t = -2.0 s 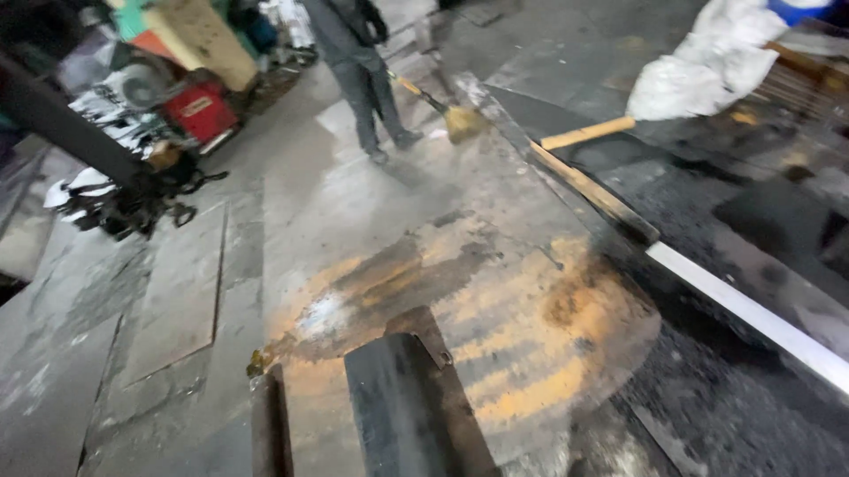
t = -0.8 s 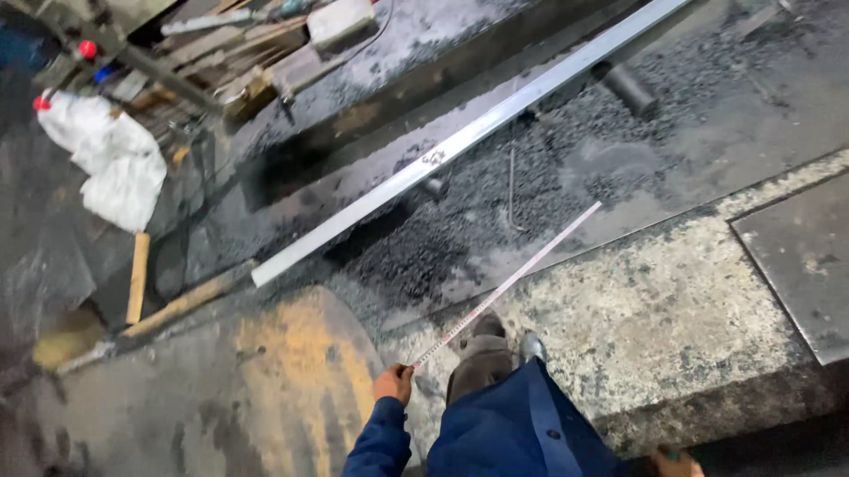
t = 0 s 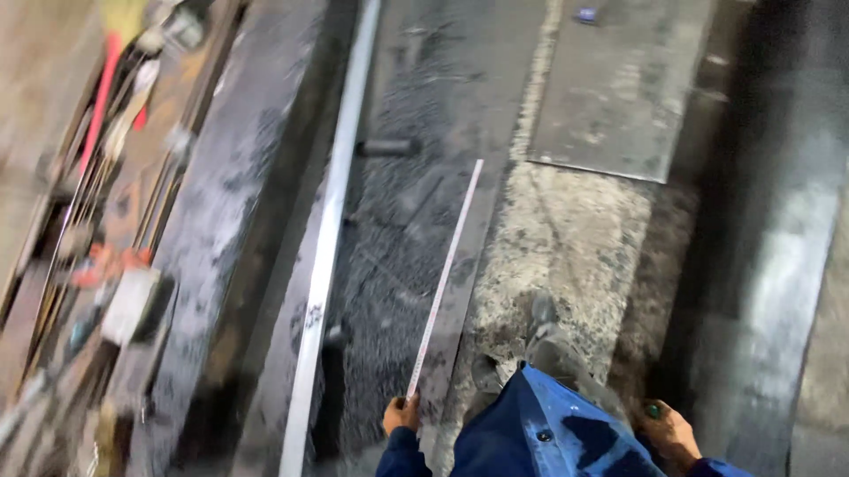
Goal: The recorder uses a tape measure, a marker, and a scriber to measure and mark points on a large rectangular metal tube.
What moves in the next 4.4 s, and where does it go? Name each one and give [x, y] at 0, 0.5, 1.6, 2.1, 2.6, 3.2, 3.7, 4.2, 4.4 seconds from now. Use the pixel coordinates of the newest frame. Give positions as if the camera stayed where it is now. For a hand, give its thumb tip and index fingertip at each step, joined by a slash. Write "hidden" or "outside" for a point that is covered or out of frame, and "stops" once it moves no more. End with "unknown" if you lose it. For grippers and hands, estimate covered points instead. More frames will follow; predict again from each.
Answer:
white measuring tape strip with red marks: [446, 276] [498, 198] [761, 24] outside outside outside outside outside outside
green marker: [653, 411] hidden outside outside outside outside outside outside outside
left hand: [418, 393]/[408, 399] [461, 285]/[449, 292] [534, 21]/[522, 30] outside outside outside outside outside outside
right hand: [627, 426]/[634, 414] [642, 343]/[656, 337] outside outside outside outside outside outside outside

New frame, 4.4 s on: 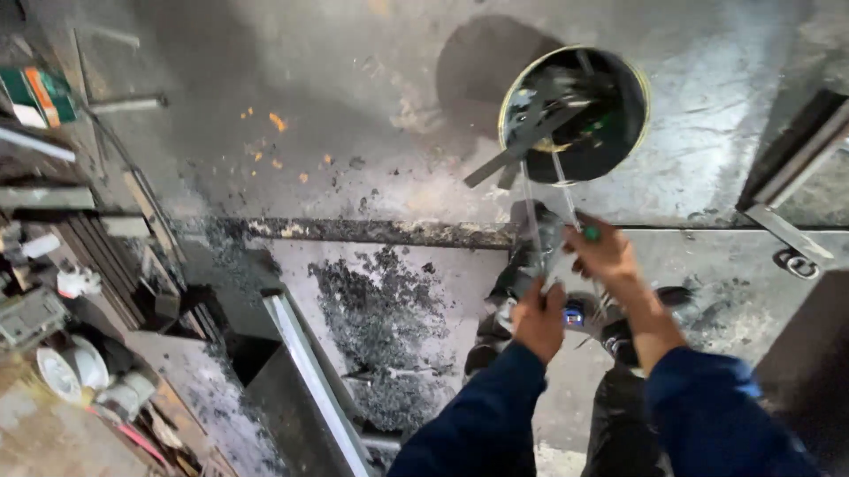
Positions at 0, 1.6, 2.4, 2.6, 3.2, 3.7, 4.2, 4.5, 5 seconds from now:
white measuring tape strip with red marks: [547, 252] hidden [712, 310] stops
small blue tape measure case: [573, 315] [573, 315] [573, 315] [573, 315] [622, 270] hidden hidden hidden hidden
two-legged metal scriber: [603, 302] [603, 302] [603, 302] [600, 295] [695, 354] [704, 432] outside outside outside
left hand: [562, 286]/[550, 273] [546, 380]/[528, 354] [543, 373]/[532, 358] [557, 348]/[547, 335] [634, 280]/[619, 267] [606, 198]/[601, 201] outside outside outside
right hand: [570, 229]/[579, 213] [702, 213]/[711, 185] [605, 305]/[613, 307] [597, 296]/[604, 300] [691, 360]/[689, 360] [709, 430]/[703, 426] outside outside outside

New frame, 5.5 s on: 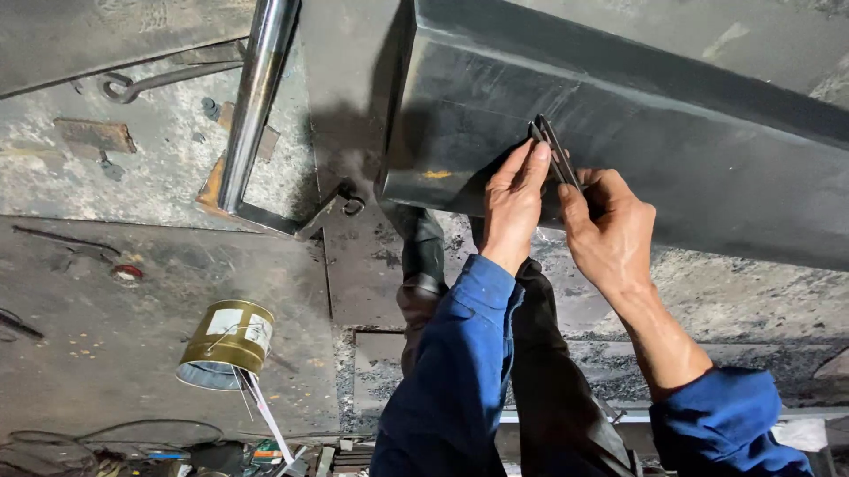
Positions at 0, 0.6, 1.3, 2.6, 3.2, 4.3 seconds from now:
two-legged metal scriber: [557, 152] [559, 149] [555, 143] [559, 149] [743, 209] [786, 199]
left hand: [543, 148]/[552, 138] [543, 147]/[551, 135] [554, 150]/[568, 151] [453, 194]/[464, 188] [711, 197]/[705, 186] [733, 199]/[720, 187]
right hand: [567, 186]/[577, 184] [570, 183]/[580, 179] [581, 172]/[571, 150] [587, 154]/[583, 156] [752, 242]/[738, 236] [794, 228]/[788, 223]

